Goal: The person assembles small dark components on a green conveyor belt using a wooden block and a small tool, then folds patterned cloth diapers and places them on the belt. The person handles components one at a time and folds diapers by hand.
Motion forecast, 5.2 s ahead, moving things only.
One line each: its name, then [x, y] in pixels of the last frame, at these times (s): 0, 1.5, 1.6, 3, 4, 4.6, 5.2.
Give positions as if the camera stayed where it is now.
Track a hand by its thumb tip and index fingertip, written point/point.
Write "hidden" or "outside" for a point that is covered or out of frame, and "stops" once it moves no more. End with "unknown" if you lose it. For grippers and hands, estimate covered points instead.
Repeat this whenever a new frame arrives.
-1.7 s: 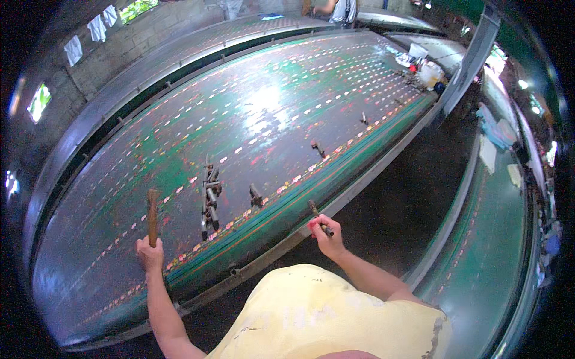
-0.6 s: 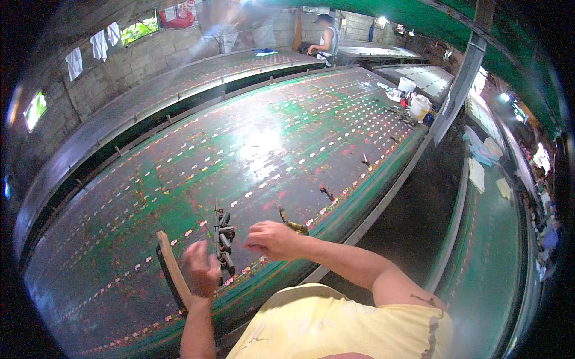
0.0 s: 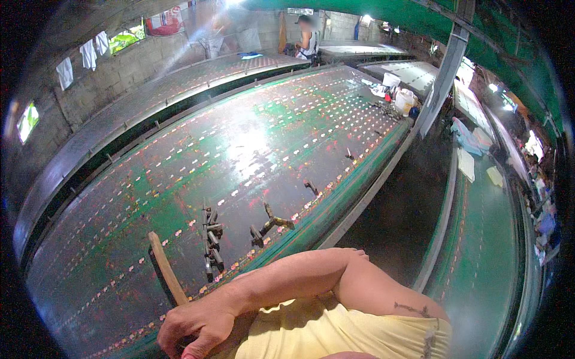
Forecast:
wooden block: [169, 272] [173, 285] [173, 286] [287, 185] [302, 241] [299, 270] [303, 262]
Y-shaped socket wrench: [274, 221] [274, 221] [274, 221] [338, 181] [338, 172] stops
bunch of dark metal stoppers: [212, 241] [212, 241] [212, 241] [286, 180] [289, 173] stops
dark metal stopper: [257, 237] [257, 237] [257, 237] [305, 202] [318, 184] [358, 217] [343, 222]
left hand: [339, 265]/[343, 258] [171, 282]/[158, 277] [173, 287]/[158, 281] [282, 193]/[271, 193] [299, 258]/[291, 243] [307, 273]/[300, 260] [301, 271]/[295, 259]
right hand: outside [292, 250]/[291, 243] [291, 249]/[288, 241] [341, 187]/[339, 183] [321, 187]/[316, 181] [359, 218]/[357, 207] [347, 224]/[341, 216]

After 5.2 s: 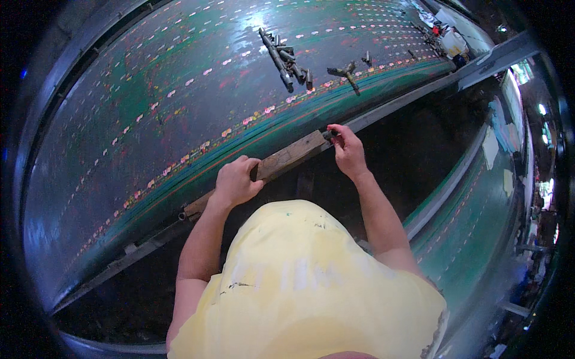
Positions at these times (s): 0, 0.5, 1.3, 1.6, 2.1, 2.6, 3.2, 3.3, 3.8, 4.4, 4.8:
Y-shaped socket wrench: [347, 74] [347, 74] [347, 74] [347, 74] [347, 74] [339, 75] [363, 116] [356, 140] [334, 163] stops
left hand: [261, 181]/[258, 164] [263, 184]/[261, 159] [317, 144]/[323, 132] [316, 143]/[322, 131] [314, 147]/[321, 135] [310, 150]/[315, 141] [309, 148]/[318, 134] [311, 145]/[319, 133] [313, 144]/[322, 131] [314, 147]/[320, 136] [312, 150]/[320, 138]
right hand: [336, 140]/[331, 126] [329, 141]/[321, 128] [325, 146]/[326, 141] [323, 146]/[325, 143] [339, 121]/[342, 119] [337, 81]/[337, 70] [355, 119]/[354, 110] [351, 144]/[353, 136] [333, 162]/[333, 154] [330, 164]/[332, 155] [325, 166]/[326, 165]

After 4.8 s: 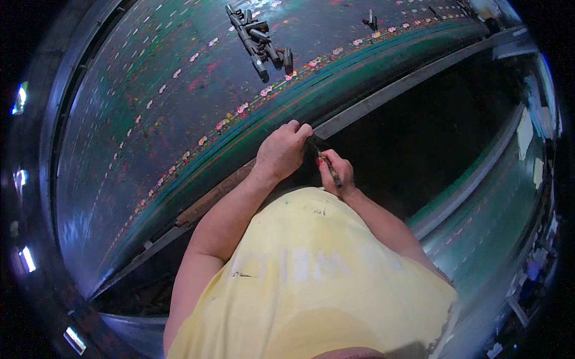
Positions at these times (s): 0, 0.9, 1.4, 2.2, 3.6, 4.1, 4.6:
wooden block: [234, 180] [232, 178] [235, 176] [236, 180] [234, 174] [224, 165] [162, 133]
Y-shaped socket wrench: [327, 164] [338, 162] [324, 156] [323, 165] [339, 145] [385, 108] [382, 100]
left hand: [299, 145]/[307, 132] [300, 143]/[309, 125] [302, 142]/[304, 127] [300, 141]/[304, 131] [268, 162]/[257, 152] [234, 158]/[224, 137] [164, 128]/[157, 131]
right hand: [318, 159]/[320, 158] [328, 160]/[330, 157] [318, 153]/[324, 148] [319, 159]/[320, 153] [327, 144]/[329, 141] [378, 108]/[374, 109] [375, 101]/[374, 105]

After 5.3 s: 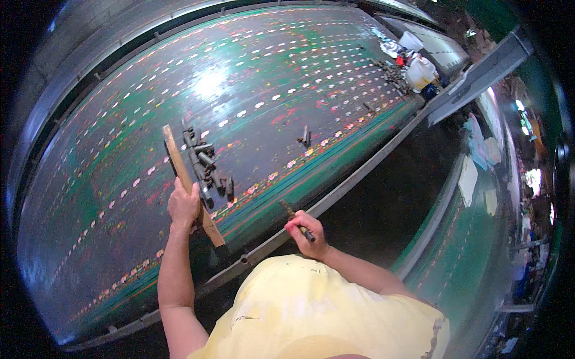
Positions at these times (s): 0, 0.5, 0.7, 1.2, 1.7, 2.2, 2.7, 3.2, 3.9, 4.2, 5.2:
wooden block: [190, 188] [255, 146] [284, 127] [280, 122] [310, 207] [300, 214] stops
Y-shaped socket wrench: [298, 223] [334, 182] [358, 153] [360, 120] stops
bunch of dark metal stoppers: [202, 162] [262, 128] [293, 112] [305, 105] stops
dark metal stopper: [229, 188] [286, 155] [313, 139] [326, 138] stops
dark metal stopper: [305, 137] [305, 137] [320, 128] [322, 128] [320, 127] [357, 128] [362, 168] [359, 172] [359, 172] [355, 172] [355, 174]
left hand: [197, 185]/[178, 177] [261, 139]/[244, 137] [288, 122]/[273, 120] [291, 128]/[271, 107] [315, 215]/[308, 198] [302, 221]/[300, 205] [300, 222]/[299, 204] [300, 222]/[299, 204] [299, 225]/[296, 205] [296, 226]/[294, 205] [327, 198]/[328, 168]
right hand: [288, 227]/[290, 228] [328, 186]/[329, 187] [350, 155]/[350, 154] [347, 123]/[346, 113] [317, 127]/[322, 124] [354, 122]/[352, 115] [363, 171]/[360, 161] [359, 174]/[355, 164] [358, 175]/[354, 166] [355, 173]/[351, 165] [352, 177]/[349, 166]

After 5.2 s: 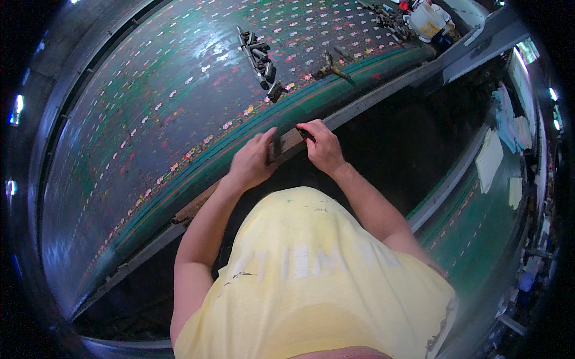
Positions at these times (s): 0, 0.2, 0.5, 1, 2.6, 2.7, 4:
wooden block: [235, 176] [229, 178] [185, 211] [194, 205] [195, 205] [198, 204] [194, 201]
left hand: [274, 161]/[272, 127] [297, 143]/[298, 111] [298, 146]/[303, 128] [304, 143]/[309, 129] [299, 144]/[307, 130] [302, 144]/[310, 130] [300, 140]/[307, 124]
right hand: [308, 138]/[300, 124] [313, 138]/[306, 115] [313, 142]/[317, 115] [313, 138]/[318, 134] [308, 144]/[313, 142] [311, 143]/[315, 142] [306, 135]/[307, 138]

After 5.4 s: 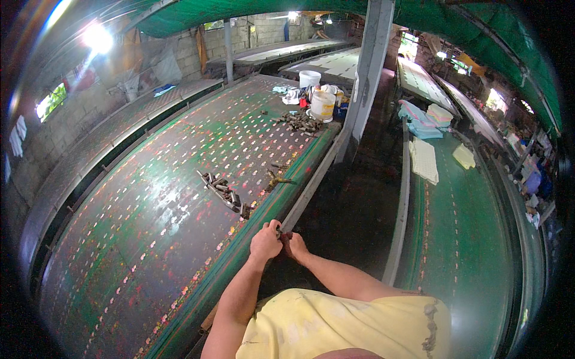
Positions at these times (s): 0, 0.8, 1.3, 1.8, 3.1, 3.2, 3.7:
wooden block: [211, 318] [208, 323] [239, 284] stops
Y-shaped socket wrench: [276, 180] [276, 180] [274, 177] [274, 183] [297, 245] stops
left hand: [277, 240]/[276, 226] [273, 243]/[274, 230] [271, 247]/[271, 233] [269, 249]/[270, 230] [275, 242]/[276, 231] [275, 242]/[276, 231] [285, 248]/[276, 235]
right hand: [280, 234]/[280, 237] [306, 206]/[304, 207] [288, 187]/[284, 177] [272, 190]/[270, 187] [297, 251]/[295, 243] [292, 251]/[295, 247] [292, 251]/[289, 254]

